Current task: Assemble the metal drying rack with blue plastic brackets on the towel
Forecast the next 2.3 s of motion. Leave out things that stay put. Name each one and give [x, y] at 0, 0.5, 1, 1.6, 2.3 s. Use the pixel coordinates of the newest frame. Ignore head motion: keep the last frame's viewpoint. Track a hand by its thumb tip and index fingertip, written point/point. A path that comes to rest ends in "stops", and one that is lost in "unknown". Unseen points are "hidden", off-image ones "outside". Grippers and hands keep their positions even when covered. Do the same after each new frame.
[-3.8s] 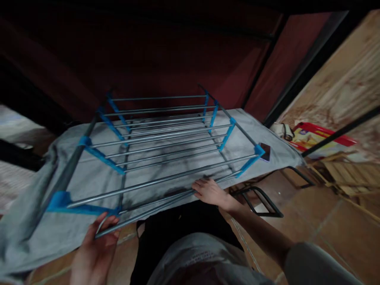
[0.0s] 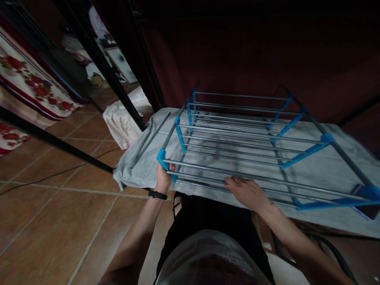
loose metal rod: [230, 187] [231, 186] [232, 185] [231, 181] [234, 180]
right hand: [226, 187]/[228, 186] [226, 186]/[227, 184] [212, 181]/[202, 175] [219, 179]/[211, 175] [217, 177]/[209, 172]

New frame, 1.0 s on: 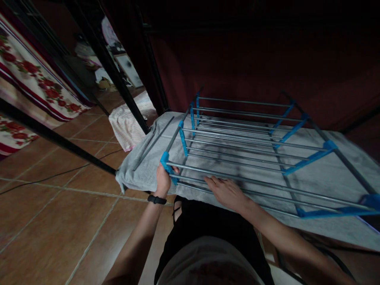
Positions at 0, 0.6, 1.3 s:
right hand: [214, 187]/[205, 180] [221, 184]/[213, 180] [220, 182]/[211, 177]

